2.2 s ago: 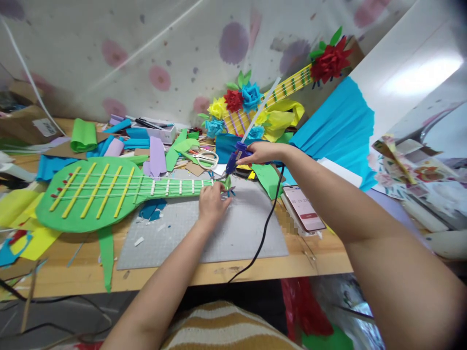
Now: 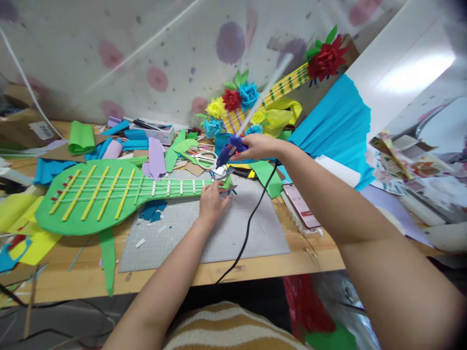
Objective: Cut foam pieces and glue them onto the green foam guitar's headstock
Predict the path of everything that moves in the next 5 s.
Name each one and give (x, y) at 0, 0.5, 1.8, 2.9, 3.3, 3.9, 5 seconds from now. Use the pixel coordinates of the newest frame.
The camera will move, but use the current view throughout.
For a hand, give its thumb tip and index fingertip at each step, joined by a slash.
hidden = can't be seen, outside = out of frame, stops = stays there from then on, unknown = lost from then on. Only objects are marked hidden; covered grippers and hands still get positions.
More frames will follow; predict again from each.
blue hot glue gun: (231, 150) (253, 166) (250, 175) (250, 176) (251, 176) (253, 175) (246, 160)
left hand: (228, 196)/(225, 186) (229, 195)/(225, 185) (229, 195)/(226, 187) (229, 194)/(227, 186) (231, 196)/(227, 184) (220, 188)/(218, 176) (233, 170)/(234, 167)
right hand: (232, 161)/(237, 157) (250, 170)/(247, 173) (246, 177)/(243, 181) (245, 179)/(242, 181) (245, 178)/(242, 181) (247, 177)/(246, 180) (245, 170)/(255, 170)

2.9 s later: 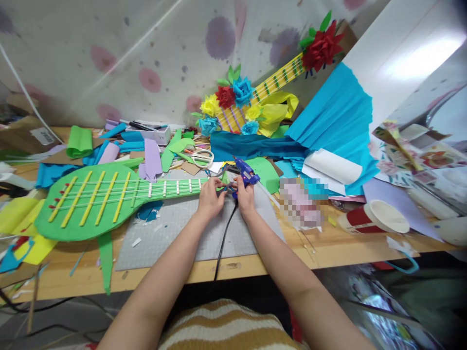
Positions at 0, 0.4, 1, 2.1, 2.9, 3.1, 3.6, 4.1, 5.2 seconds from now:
blue hot glue gun: (245, 173) (246, 174) (248, 172) (239, 157) (235, 157) (235, 155) (235, 156) (255, 160) (237, 158)
left hand: (224, 192)/(221, 184) (226, 194)/(222, 183) (214, 186)/(211, 174) (228, 168)/(229, 165) (226, 168)/(226, 165) (226, 168)/(226, 165) (226, 168)/(224, 165) (225, 168)/(224, 164) (219, 174)/(223, 162)
right hand: (239, 176)/(237, 179) (239, 176)/(238, 178) (242, 174)/(241, 178) (238, 167)/(249, 167) (233, 166)/(246, 164) (234, 166)/(244, 162) (235, 167)/(240, 162) (254, 163)/(250, 169) (235, 167)/(242, 166)

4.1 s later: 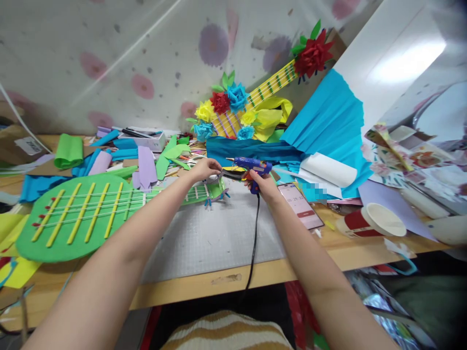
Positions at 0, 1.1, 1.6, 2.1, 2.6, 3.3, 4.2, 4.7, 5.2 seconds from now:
blue hot glue gun: (252, 167) (233, 166) (226, 165) (216, 169) (212, 171) (214, 168) (256, 174) (256, 182) (248, 184)
right hand: (251, 171)/(247, 176) (232, 175)/(239, 173) (226, 175)/(236, 170) (220, 181)/(229, 174) (216, 182)/(223, 173) (218, 179)/(222, 168) (254, 178)/(253, 184) (252, 185)/(251, 190) (248, 197)/(256, 190)

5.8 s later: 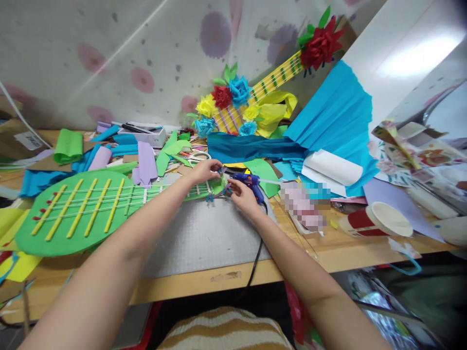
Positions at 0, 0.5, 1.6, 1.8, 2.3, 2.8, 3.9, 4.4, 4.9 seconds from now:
right hand: (233, 196)/(225, 181) (234, 198)/(225, 181) (236, 197)/(226, 180) (236, 196)/(227, 180) (235, 192)/(230, 179) (228, 178)/(230, 174) (227, 184)/(226, 178) (227, 183)/(225, 178) (227, 183)/(230, 171)

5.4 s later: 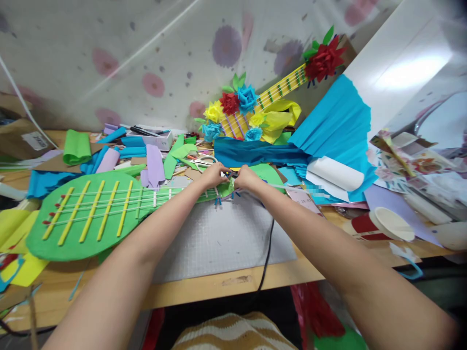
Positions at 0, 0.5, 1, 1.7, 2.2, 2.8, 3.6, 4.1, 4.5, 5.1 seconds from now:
green foam guitar: (104, 210) (105, 211) (105, 210) (108, 209) (108, 209) (110, 207) (83, 169) (38, 179) (95, 211) (107, 220)
small green foam piece: hidden hidden hidden hidden hidden hidden (175, 167) (164, 194) (204, 195) (225, 203)
small blue scrap: hidden hidden hidden hidden hidden hidden hidden hidden (200, 206) (217, 209)
left hand: (226, 180)/(231, 173) (214, 168)/(219, 160) (209, 186)/(215, 173) (196, 174)/(198, 175) (179, 163)/(177, 166) (194, 168)/(184, 174) (171, 161)/(165, 140) (165, 161)/(157, 139) (180, 183)/(173, 167) (191, 195)/(189, 179)
right hand: (233, 187)/(237, 176) (234, 185)/(235, 176) (238, 183)/(239, 176) (247, 199)/(247, 191) (247, 204)/(244, 197) (247, 205)/(245, 199) (242, 204)/(238, 199) (165, 204)/(169, 186) (202, 208)/(201, 182) (227, 204)/(224, 197)

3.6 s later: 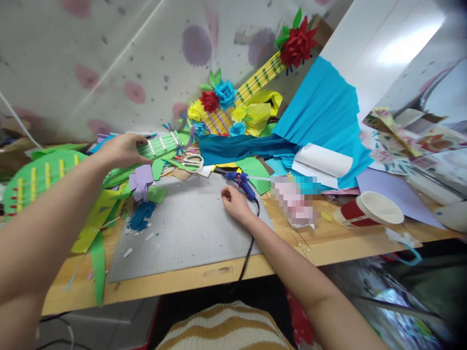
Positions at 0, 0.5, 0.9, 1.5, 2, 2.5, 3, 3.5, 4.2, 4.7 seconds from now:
green foam guitar: (69, 178) (29, 190) (84, 215) (96, 222) (87, 227) (77, 228) (83, 228) stops
small green foam piece: (158, 169) (150, 195) (188, 194) (208, 200) (210, 184) (199, 176) (201, 183) stops
small blue scrap: hidden hidden (184, 204) (201, 206) (207, 216) stops
left hand: (152, 164)/(145, 144) (145, 164)/(137, 145) (161, 183)/(156, 169) (175, 194)/(173, 179) (169, 210)/(170, 193) (199, 186)/(198, 166) (199, 195)/(196, 175) (204, 195)/(198, 177) (195, 196)/(192, 175) (198, 199)/(197, 175)
right hand: (226, 199)/(222, 195) (152, 205)/(156, 187) (187, 206)/(184, 181) (210, 201)/(208, 194) (210, 176)/(208, 172) (199, 172)/(198, 167) (208, 175)/(205, 168) (211, 179)/(215, 171) stops

